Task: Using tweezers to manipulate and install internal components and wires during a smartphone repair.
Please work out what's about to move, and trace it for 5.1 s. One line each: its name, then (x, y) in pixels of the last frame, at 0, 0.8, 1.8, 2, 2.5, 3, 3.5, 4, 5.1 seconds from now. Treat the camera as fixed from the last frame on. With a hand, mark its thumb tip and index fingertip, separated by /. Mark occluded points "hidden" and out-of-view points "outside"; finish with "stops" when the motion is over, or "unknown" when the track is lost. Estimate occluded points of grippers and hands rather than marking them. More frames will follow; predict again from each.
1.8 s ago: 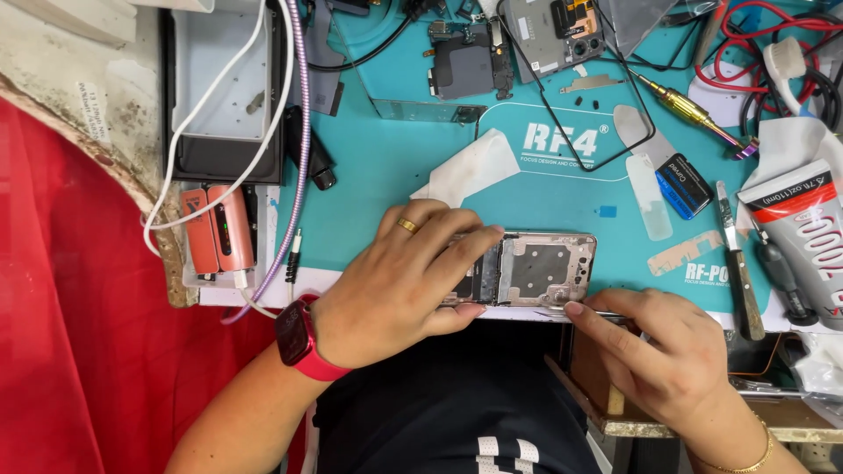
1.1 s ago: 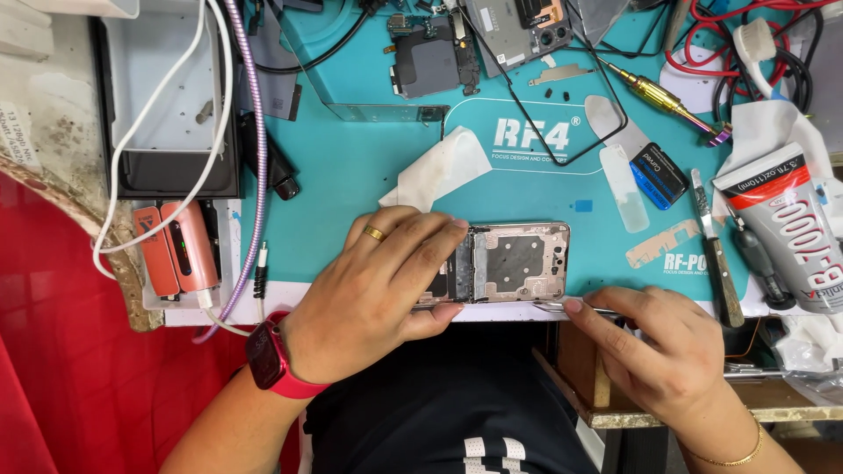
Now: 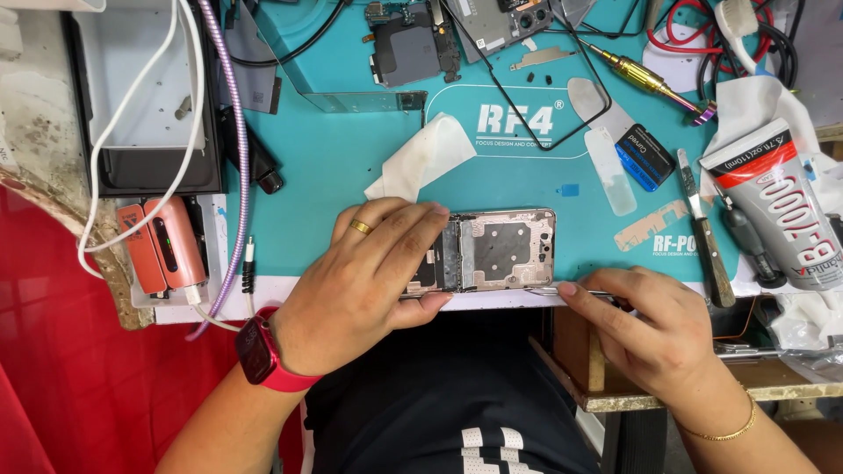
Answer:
curved metal tweezers: (586, 294) (576, 281) (582, 290) (583, 292) (573, 295) (585, 296) (569, 294) (576, 297) (624, 278)
left hand: (452, 297)/(441, 218) (453, 296)/(442, 218) (455, 298)/(441, 218) (456, 297)/(441, 218) (455, 296)/(442, 218) (457, 298)/(443, 217) (456, 296)/(442, 217) (456, 298)/(443, 221) (519, 290)/(540, 283)
right hand: (592, 292)/(568, 285) (586, 282)/(581, 286) (590, 295)/(563, 286) (589, 296)/(564, 286) (593, 293)/(553, 288) (592, 297)/(568, 290) (582, 290)/(550, 288) (588, 294)/(557, 292) (633, 271)/(606, 273)

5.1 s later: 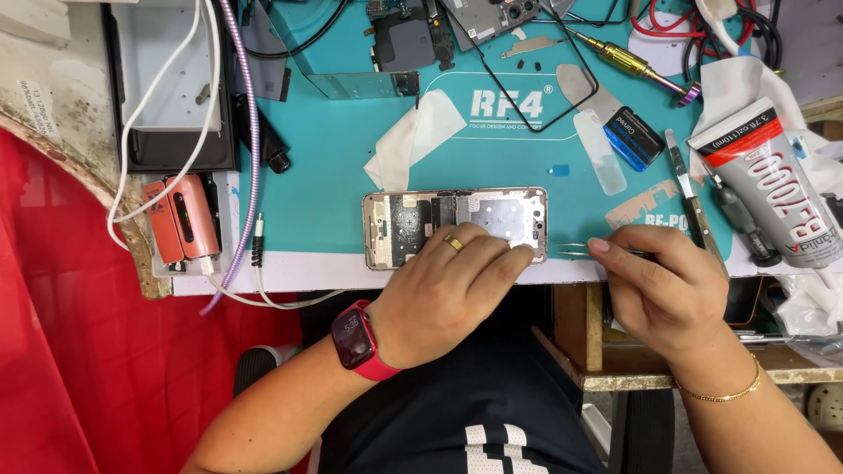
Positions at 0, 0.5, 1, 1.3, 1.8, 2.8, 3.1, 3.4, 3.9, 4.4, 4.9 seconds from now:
curved metal tweezers: (611, 252) (562, 268) (551, 267) (560, 268) (556, 266) (548, 258) (555, 267) (554, 265) (557, 267) (563, 267) (553, 268)
left hand: (507, 259)/(526, 251) (451, 288)/(478, 275) (442, 266)/(425, 192) (440, 264)/(419, 194) (441, 260)/(423, 199) (439, 261)/(421, 202) stops
right hand: (621, 245)/(594, 246) (567, 268)/(542, 266) (566, 268)/(533, 262) (572, 270)/(546, 262) (577, 272)/(539, 257) (564, 260)/(554, 266) (568, 273)/(536, 262) (568, 268)/(536, 260) (566, 272)/(541, 263) (572, 269)/(547, 262) (570, 267)/(536, 263)

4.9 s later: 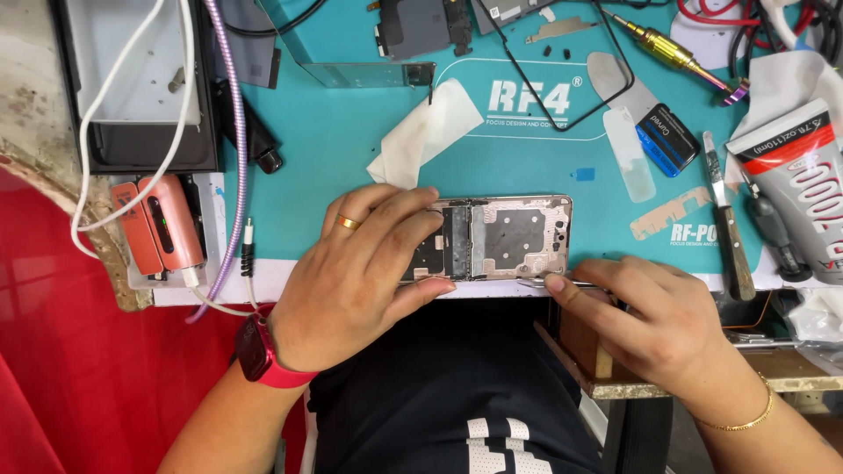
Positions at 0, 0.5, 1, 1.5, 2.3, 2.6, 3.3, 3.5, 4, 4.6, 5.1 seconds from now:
curved metal tweezers: (573, 283) (625, 268) (624, 267) (623, 266) (623, 266) (623, 266) (617, 270) (583, 288) (571, 286) (573, 285) (548, 350)
left hand: (454, 283)/(433, 219) (511, 277)/(533, 283) (493, 262)/(505, 294) (485, 265)/(506, 279) (511, 270)/(511, 290) (497, 268)/(508, 286) (494, 281)/(499, 303) (517, 412)/(477, 404) (460, 288)/(456, 204) (459, 288)/(456, 206) (523, 385)/(526, 338)
right hand: (591, 282)/(555, 278) (633, 270)/(618, 268) (640, 268)/(618, 263) (633, 267)/(616, 262) (634, 268)/(614, 261) (633, 267)/(614, 261) (631, 274)/(613, 267) (598, 290)/(564, 284) (593, 289)/(552, 279) (588, 285)/(554, 276) (559, 349)/(549, 339)

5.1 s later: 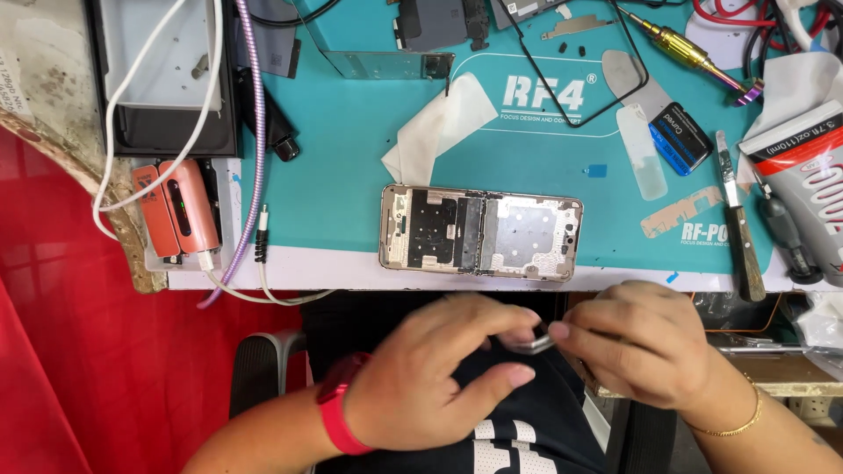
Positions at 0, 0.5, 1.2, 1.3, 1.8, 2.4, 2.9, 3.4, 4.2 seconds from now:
curved metal tweezers: (555, 341) (590, 284) (581, 280) (581, 280) (572, 278) (573, 278) (581, 279) (577, 279) (572, 281)
left hand: (530, 371)/(534, 325) (509, 366)/(530, 336) (454, 271)/(437, 193) (454, 270)/(437, 192) (453, 272)/(431, 187) (454, 276)/(429, 187) (452, 279)/(428, 192) stops
right hand: (566, 340)/(556, 330) (598, 290)/(575, 281) (589, 280)/(562, 276) (591, 279)/(562, 274) (586, 278)/(554, 276) (578, 281)/(552, 273) (588, 278)/(562, 274) (603, 280)/(554, 275) (596, 280)/(547, 276)

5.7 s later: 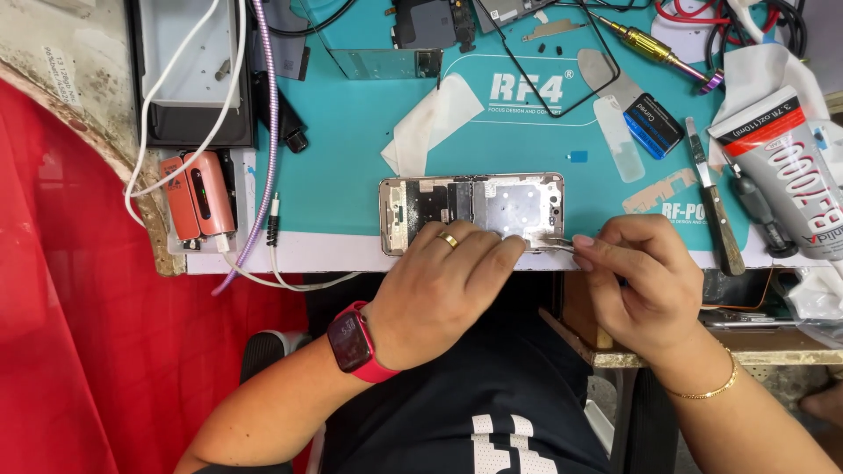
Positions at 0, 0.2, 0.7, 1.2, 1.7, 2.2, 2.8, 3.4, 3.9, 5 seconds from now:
curved metal tweezers: (585, 246) (584, 246) (590, 246) (590, 243) (574, 255) (582, 257) (602, 243) (581, 251) (572, 256) (545, 257)
left hand: (496, 251)/(515, 241) (476, 250)/(503, 241) (454, 222)/(453, 197) (455, 238)/(455, 220) (477, 367)/(502, 352) (490, 264)/(497, 236) (474, 239)/(496, 260) (479, 232)/(493, 248) (461, 262)/(424, 194) (451, 258)/(417, 188)
right hand: (589, 246)/(584, 243) (587, 246)/(582, 243) (589, 245)/(587, 242) (589, 246)/(586, 243) (578, 253)/(552, 250) (582, 258)/(568, 257) (595, 248)/(595, 240) (580, 253)/(571, 251) (581, 255)/(552, 253) (560, 263)/(531, 256)

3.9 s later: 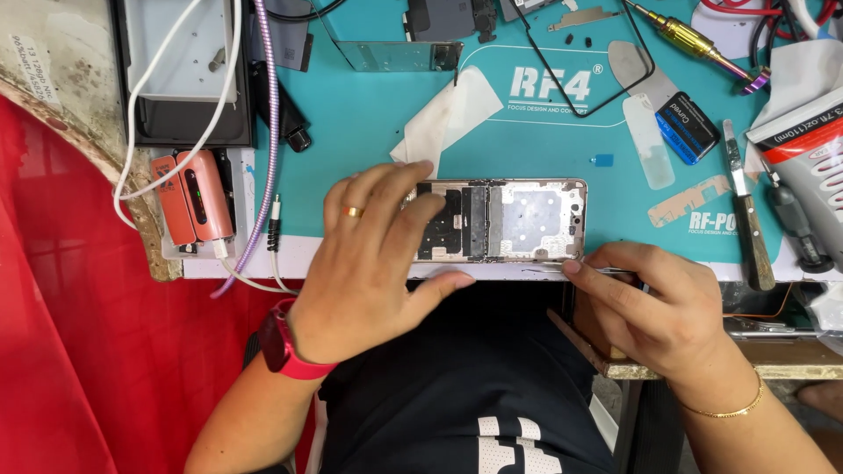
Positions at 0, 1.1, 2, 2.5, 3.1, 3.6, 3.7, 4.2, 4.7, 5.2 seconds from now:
curved metal tweezers: (593, 270) (563, 271) (557, 270) (547, 268) (559, 270) (544, 258) (543, 257) (549, 252) (550, 259) (575, 272)
left hand: (475, 278)/(437, 203) (464, 271)/(429, 196) (459, 271)/(427, 202) (460, 265)/(425, 202) (458, 269)/(423, 211) (456, 265)/(425, 210) (457, 266)/(424, 208) (456, 269)/(423, 212) (457, 267)/(432, 220) (490, 356)/(507, 348)
right hand: (602, 269)/(571, 266) (580, 277)/(549, 269) (564, 280)/(547, 271) (533, 288)/(530, 265) (552, 288)/(540, 267) (575, 264)/(546, 263) (555, 261)/(557, 265) (557, 252)/(544, 261) (567, 259)/(558, 271) (596, 291)/(558, 273)

